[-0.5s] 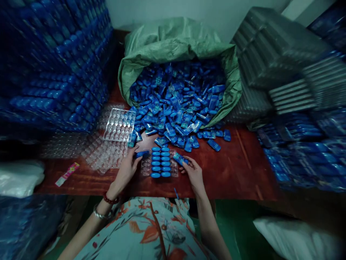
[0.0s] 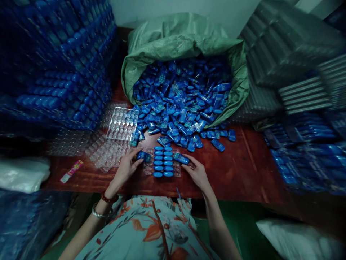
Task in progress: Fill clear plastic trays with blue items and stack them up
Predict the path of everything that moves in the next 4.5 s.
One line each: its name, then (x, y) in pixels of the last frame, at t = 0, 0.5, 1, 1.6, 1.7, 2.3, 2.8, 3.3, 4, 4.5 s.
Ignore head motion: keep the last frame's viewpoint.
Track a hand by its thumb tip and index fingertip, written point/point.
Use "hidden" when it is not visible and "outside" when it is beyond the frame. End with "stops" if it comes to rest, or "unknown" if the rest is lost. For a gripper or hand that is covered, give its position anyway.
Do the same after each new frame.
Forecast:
small blue item: (143, 156) (143, 155) (150, 147) hidden hidden hidden (149, 150) stops
small blue item: (181, 159) (178, 152) stops
small blue item: hidden hidden hidden hidden hidden hidden (166, 133) (137, 153) (147, 154) (147, 154)
small blue item: hidden hidden hidden hidden hidden hidden (189, 138) (183, 167) (181, 166) (179, 159)
left hand: (142, 157)/(143, 148) (141, 156)/(141, 151) (148, 147)/(152, 144) (149, 148)/(158, 146) (149, 149)/(158, 147) (169, 141)/(164, 137) (165, 138)/(167, 132) (140, 156)/(135, 149) (143, 156)/(149, 153) (142, 156)/(150, 153)
right hand: (181, 164)/(181, 154) (180, 154)/(181, 153) (180, 153)/(181, 152) (178, 152)/(176, 151) (178, 153)/(177, 152) (177, 137)/(178, 135) (186, 138)/(187, 137) (188, 168)/(186, 161) (182, 170)/(182, 161) (182, 161)/(180, 156)

